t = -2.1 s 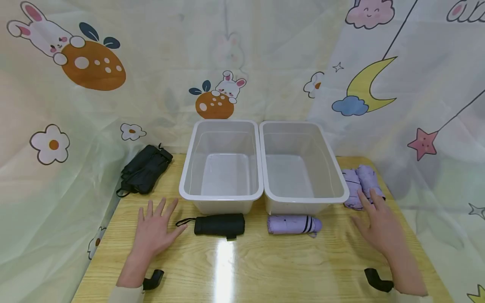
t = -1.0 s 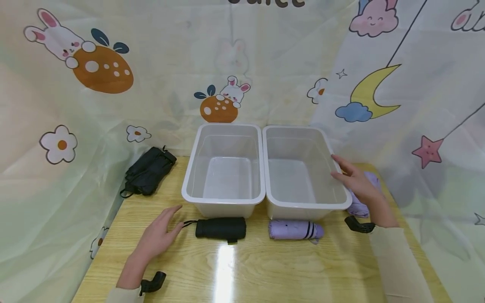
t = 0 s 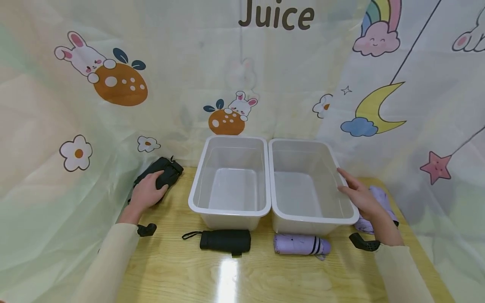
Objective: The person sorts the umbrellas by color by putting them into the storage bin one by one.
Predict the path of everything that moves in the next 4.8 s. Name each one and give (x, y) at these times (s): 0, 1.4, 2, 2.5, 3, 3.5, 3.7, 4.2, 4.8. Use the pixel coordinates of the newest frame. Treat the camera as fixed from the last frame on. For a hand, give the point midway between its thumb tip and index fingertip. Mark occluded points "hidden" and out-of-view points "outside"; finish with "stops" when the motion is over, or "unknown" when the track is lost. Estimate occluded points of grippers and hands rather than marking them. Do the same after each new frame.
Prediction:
black folded umbrella: (164, 179) (171, 166) (202, 139) (235, 146) (242, 158) (240, 166) (240, 168) (240, 172) (236, 172)
left hand: (166, 179) (174, 164) (207, 140) (242, 146) (247, 159) (246, 167) (246, 170) (246, 168) (230, 141)

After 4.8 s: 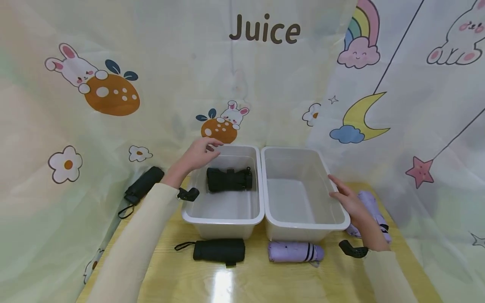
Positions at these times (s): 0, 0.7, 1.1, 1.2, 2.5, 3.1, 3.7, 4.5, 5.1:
black folded umbrella: (145, 184) (148, 183) (146, 184) (146, 184) (154, 202) (152, 193) (182, 162) (228, 167) (233, 180)
left hand: (222, 149) (154, 170) (147, 181) (146, 181) (159, 198) (160, 189) (194, 161) (238, 169) (243, 182)

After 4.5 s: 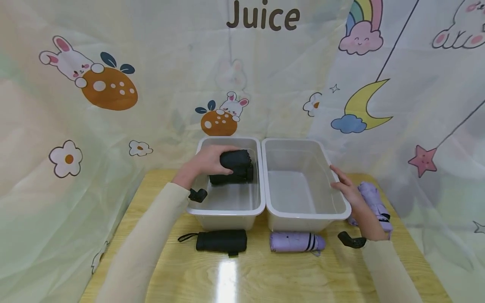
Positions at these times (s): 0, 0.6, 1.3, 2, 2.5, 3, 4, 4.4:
black folded umbrella: (227, 160) (233, 173) (233, 183) (229, 186) stops
left hand: (238, 162) (243, 174) (241, 182) (243, 176) (228, 162) (215, 221) (234, 251) (243, 250)

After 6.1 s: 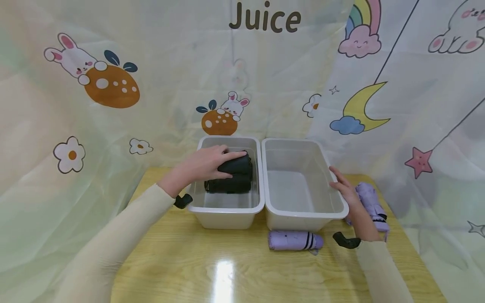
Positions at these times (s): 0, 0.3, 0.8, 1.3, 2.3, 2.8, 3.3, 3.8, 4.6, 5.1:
left hand: (240, 167) (245, 164) (242, 163) (245, 168) (234, 153) (197, 143) (189, 163) (195, 168) stops
right hand: (335, 174) (335, 174) (334, 174) (335, 174) (335, 174) (334, 174) (334, 174) (336, 173) (374, 189) (372, 195)

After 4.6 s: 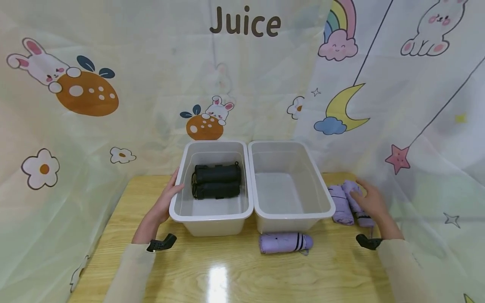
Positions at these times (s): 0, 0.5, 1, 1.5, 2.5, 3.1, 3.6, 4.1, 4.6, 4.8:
purple folded umbrella: (358, 203) (358, 202) (357, 202) (359, 204) (350, 155) (296, 148) (279, 157) (274, 164) (272, 170) (273, 172)
right hand: (358, 186) (356, 192) (356, 195) (358, 197) (345, 150) (291, 146) (275, 156) (270, 163) (269, 168) (270, 171)

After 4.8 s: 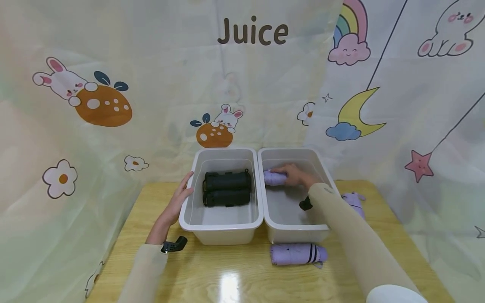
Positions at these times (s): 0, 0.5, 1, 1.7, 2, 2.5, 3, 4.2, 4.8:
purple folded umbrella: (354, 206) (354, 206) (354, 206) (354, 206) (354, 206) (355, 216) (353, 213) (357, 171) (309, 168)
right hand: (281, 177) (282, 184) (289, 162) (361, 171) (357, 186) (351, 202) (352, 204) (346, 156) (295, 165)

